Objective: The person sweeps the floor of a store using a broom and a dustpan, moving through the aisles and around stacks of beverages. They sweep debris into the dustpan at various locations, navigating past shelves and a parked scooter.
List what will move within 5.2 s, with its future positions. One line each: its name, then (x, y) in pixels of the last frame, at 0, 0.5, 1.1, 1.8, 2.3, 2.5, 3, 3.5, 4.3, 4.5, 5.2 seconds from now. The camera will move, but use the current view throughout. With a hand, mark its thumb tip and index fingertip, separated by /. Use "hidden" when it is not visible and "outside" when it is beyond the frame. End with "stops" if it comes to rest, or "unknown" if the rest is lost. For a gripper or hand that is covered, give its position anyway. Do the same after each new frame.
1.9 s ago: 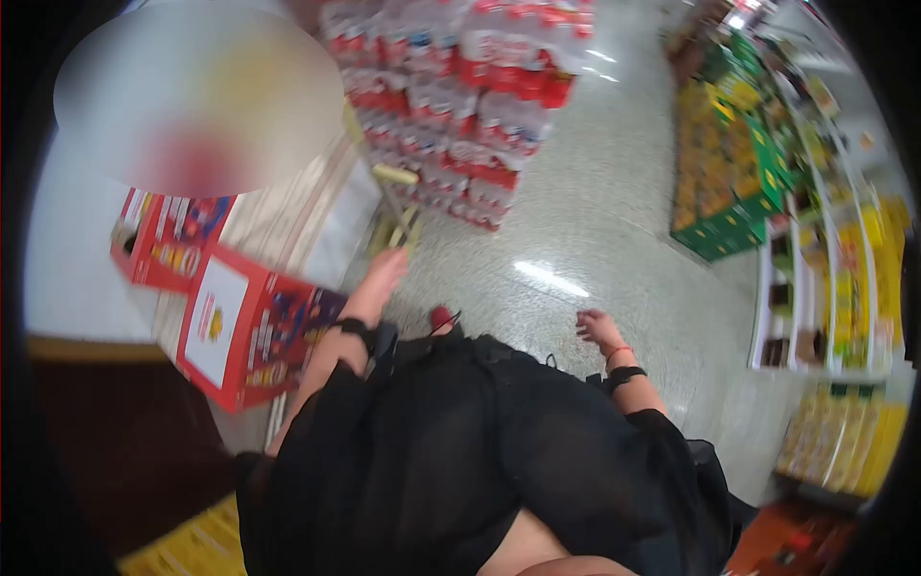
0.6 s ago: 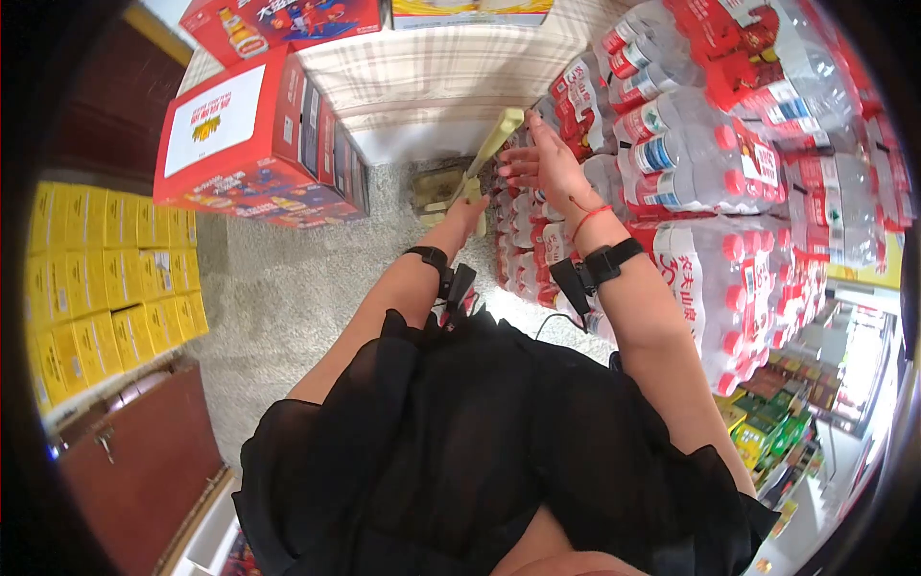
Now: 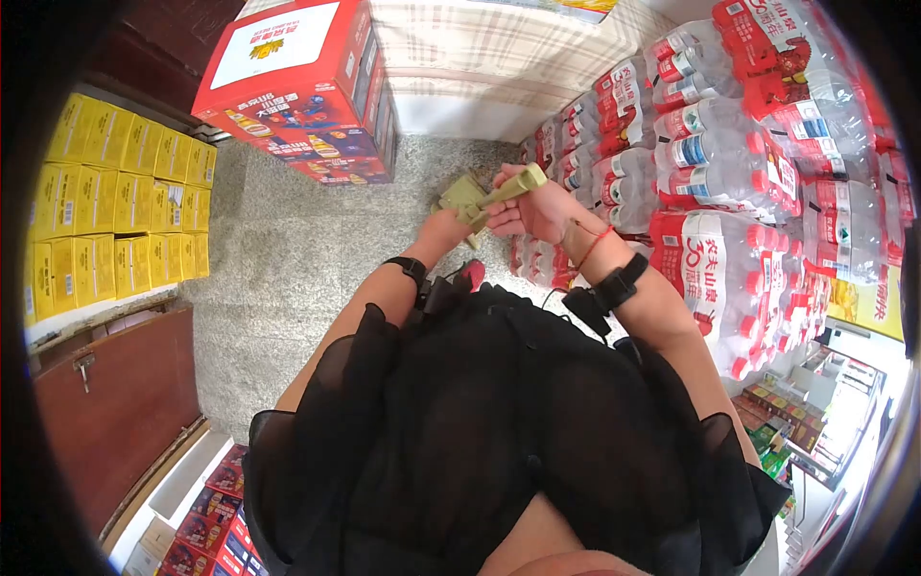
pale green long-handled dustpan: (462, 197) (380, 233) (367, 272) (366, 264) (386, 276) (387, 278) (383, 306) (371, 335) (353, 382) (350, 392) (346, 416)
pale green broom: (501, 193) (411, 276) (433, 241) (509, 182) (506, 194) (508, 203) (506, 201) (446, 319) (432, 266) (410, 324) (359, 329)
left hand: (471, 225)/(461, 220) (398, 272)/(391, 262) (337, 297)/(329, 293) (346, 314)/(335, 313) (368, 338)/(355, 341) (364, 340)/(354, 345) (364, 372)/(354, 372) (364, 393)/(357, 394) (352, 435)/(347, 436) (357, 443)/(353, 443) (360, 450)/(357, 450)
right hand: (508, 164)/(495, 187) (429, 264)/(425, 273) (457, 242)/(457, 241) (526, 209)/(528, 208) (524, 234)/(524, 239) (538, 243)/(545, 241) (537, 247)/(535, 237) (497, 345)/(482, 319) (468, 305)/(461, 294) (464, 359)/(454, 341) (410, 340)/(404, 327)

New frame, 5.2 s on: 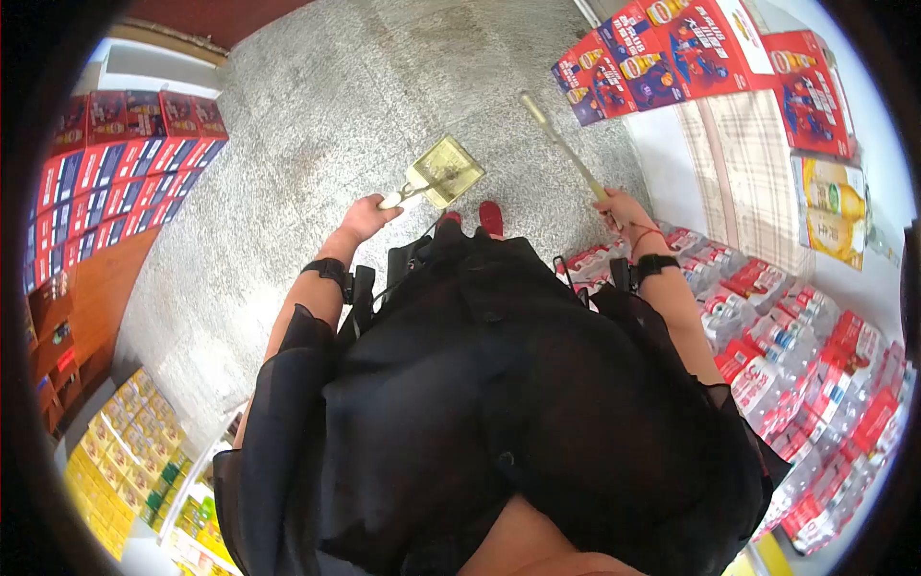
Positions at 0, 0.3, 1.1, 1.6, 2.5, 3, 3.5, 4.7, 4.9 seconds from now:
pale green long-handled dustpan: (443, 173) (454, 163) (464, 170) (411, 190) (285, 256) (273, 270) (259, 253) (252, 183) (245, 175)
pale green broom: (570, 153) (558, 147) (591, 116) (491, 162) (355, 165) (295, 223) (302, 100) (300, 18) (294, 38)
left hand: (399, 211)/(384, 208) (411, 206)/(396, 207) (429, 213)/(412, 214) (385, 234)/(373, 235) (283, 303)/(283, 306) (282, 303)/(285, 309) (269, 299)/(275, 301) (246, 230)/(251, 242) (236, 223)/(243, 234)
right hand: (594, 207)/(593, 196) (569, 197)/(569, 187) (618, 153)/(615, 145) (552, 201)/(534, 180) (386, 184)/(389, 174) (339, 198)/(338, 183) (322, 103)/(326, 94) (318, 16)/(319, 13) (316, 42)/(317, 39)

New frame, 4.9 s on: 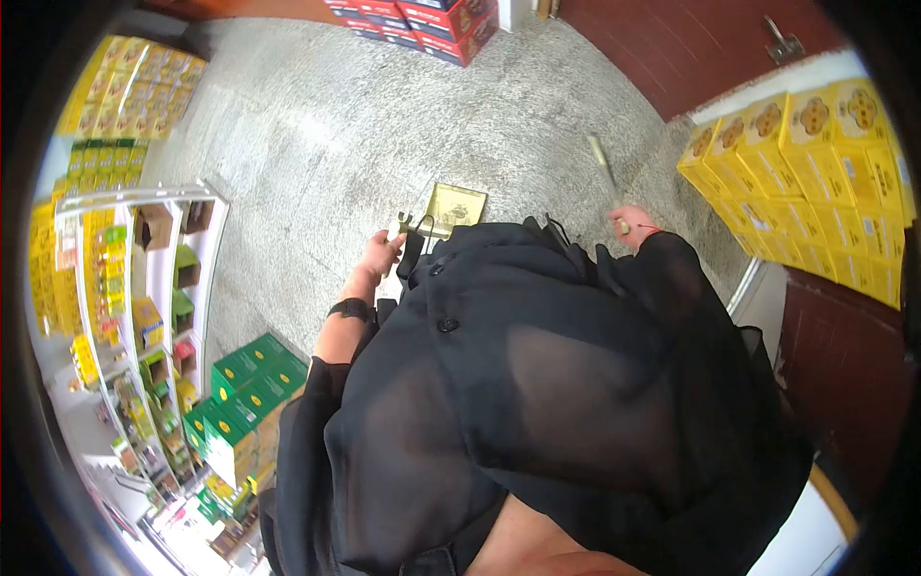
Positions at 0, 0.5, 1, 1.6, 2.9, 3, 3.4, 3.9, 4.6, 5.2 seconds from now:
pale green long-handled dustpan: (453, 210) (458, 194) (439, 183) (420, 172) (311, 171) (306, 175) (285, 183) (283, 154) (280, 120) (274, 125)
pale green broom: (610, 184) (510, 179) (460, 62) (383, 26) (347, 151) (349, 138) (389, 89) (307, 112) (341, 26) (290, 72)
left hand: (404, 237)/(396, 238) (395, 221)/(391, 221) (365, 198)/(363, 204) (351, 199)/(350, 204) (296, 200)/(297, 205) (289, 204)/(290, 209) (272, 217)/(274, 222) (263, 191)/(267, 197) (264, 154)/(266, 163) (264, 152)/(266, 164)
right hand: (611, 216)/(613, 213) (564, 200)/(559, 197) (462, 18)/(457, 6) (444, 11)/(437, 6) (383, 161)/(389, 150) (388, 150)/(397, 138) (403, 105)/(409, 102) (339, 98)/(341, 99) (358, 31)/(361, 27) (320, 34)/(321, 41)

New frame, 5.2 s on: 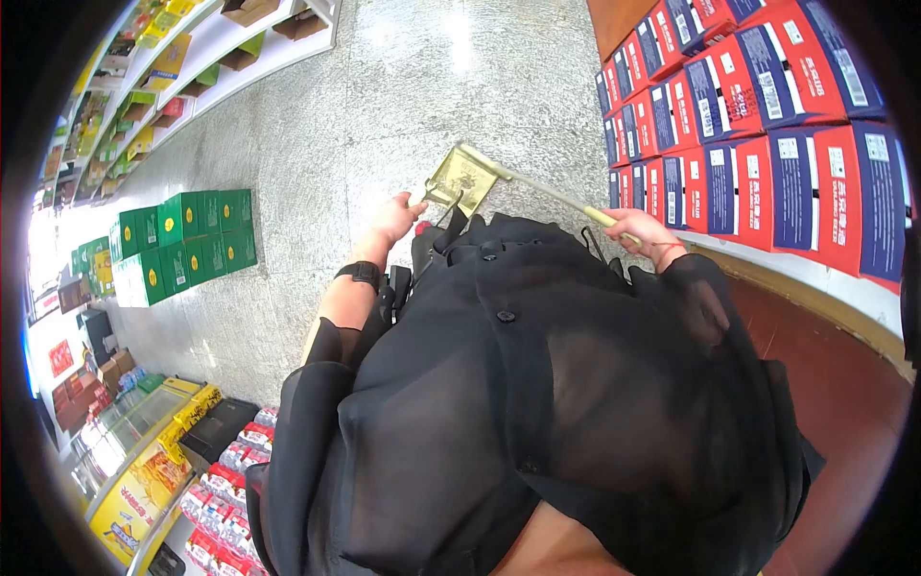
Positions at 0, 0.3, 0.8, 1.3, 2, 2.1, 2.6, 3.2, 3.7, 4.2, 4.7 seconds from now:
pale green long-handled dustpan: (462, 181) (445, 178) (374, 149) (326, 143) (336, 109) (346, 96) (381, 37) (399, 22) (375, 7) (364, 8) outside
pale green broom: (544, 189) (580, 155) (468, 137) (394, 116) (382, 67) (381, 60) outside (538, 4) outside outside outside
left hand: (423, 205)/(411, 207) (399, 200)/(388, 201) (339, 173)/(336, 174) (300, 174)/(298, 179) (295, 149)/(292, 151) (304, 137)/(299, 140) (333, 73)/(327, 79) (345, 41)/(339, 47) (329, 20)/(326, 26) (313, 22)/(311, 25) outside/(332, 0)
right hand: (610, 234)/(599, 216) (608, 201)/(607, 190) (504, 182)/(505, 176) (454, 133)/(458, 124) (415, 84)/(415, 82) (427, 63)/(424, 63) (537, 16)/(534, 14) (524, 22)/(530, 21) outside outside/(484, 4) (533, 2)/(535, 2)

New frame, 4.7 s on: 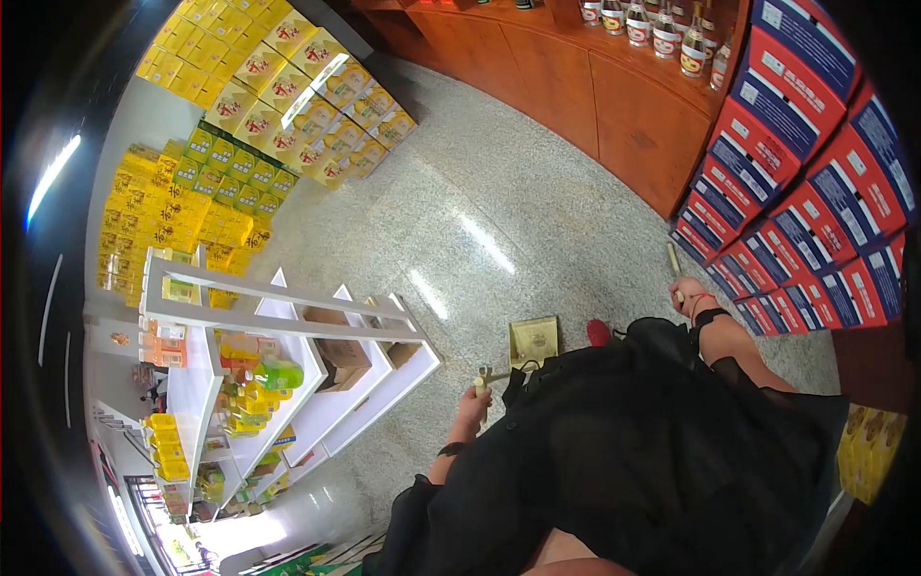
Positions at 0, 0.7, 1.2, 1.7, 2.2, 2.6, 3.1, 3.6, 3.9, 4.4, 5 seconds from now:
pale green long-handled dustpan: (532, 343) (543, 271) (541, 261) (514, 258) (466, 268) (444, 271) (441, 247) (445, 203) (449, 193) (449, 188) (413, 197)
pale green broom: (675, 272) (575, 245) (635, 190) (589, 214) (480, 247) (506, 208) (504, 198) (471, 161) (512, 112) (529, 127) (429, 161)
left hand: (488, 388)/(488, 390) (513, 309)/(509, 313) (506, 295)/(503, 301) (475, 290)/(470, 292) (431, 295)/(427, 295) (412, 302)/(410, 302) (407, 278)/(409, 281) (414, 227)/(413, 232) (415, 218)/(415, 223) (412, 217)/(412, 224) (386, 219)/(387, 225)
right hand: (671, 287)/(674, 288) (621, 251)/(623, 254) (656, 220)/(657, 220) (600, 245)/(604, 246) (518, 245)/(520, 247) (543, 216)/(545, 217) (515, 218)/(518, 217) (512, 154)/(517, 157) (537, 116)/(539, 116) (530, 146)/(531, 148) (458, 149)/(460, 151)

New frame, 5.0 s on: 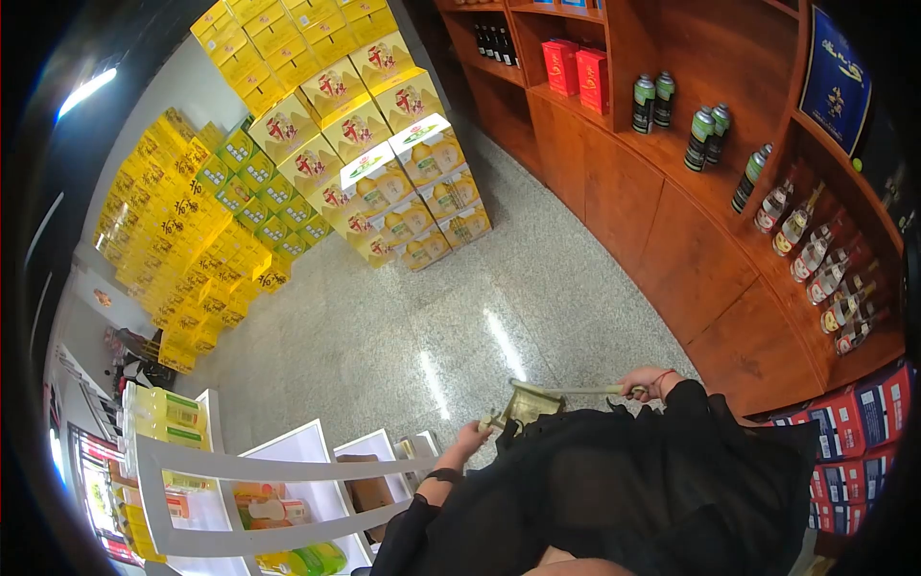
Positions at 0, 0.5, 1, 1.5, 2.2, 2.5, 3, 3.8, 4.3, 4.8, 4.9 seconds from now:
pale green long-handled dustpan: (530, 408) (485, 404) (467, 406) (464, 377) (486, 324) (488, 317) (462, 303) (407, 309) (382, 317) (367, 323) (365, 319)
pale green broom: (578, 390) (610, 360) (544, 382) (525, 346) (590, 257) (545, 265) (536, 250) (485, 264) (422, 284) (459, 233) (458, 230)
left hand: (491, 429)/(485, 429) (449, 432)/(445, 431) (438, 430)/(433, 429) (444, 397)/(439, 399) (469, 349)/(465, 355) (471, 333)/(467, 341) (459, 318)/(453, 324) (400, 323)/(397, 326) (374, 331)/(372, 333) (360, 340)/(360, 347) (357, 337)/(357, 345)
right hand: (623, 395)/(621, 395) (624, 376)/(625, 377) (570, 414)/(570, 413) (583, 349)/(574, 346) (596, 270)/(599, 271) (579, 273)/(575, 274) (584, 235)/(578, 240) (507, 273)/(509, 271) (456, 267)/(456, 271) (468, 232)/(470, 232) (462, 233)/(464, 234)

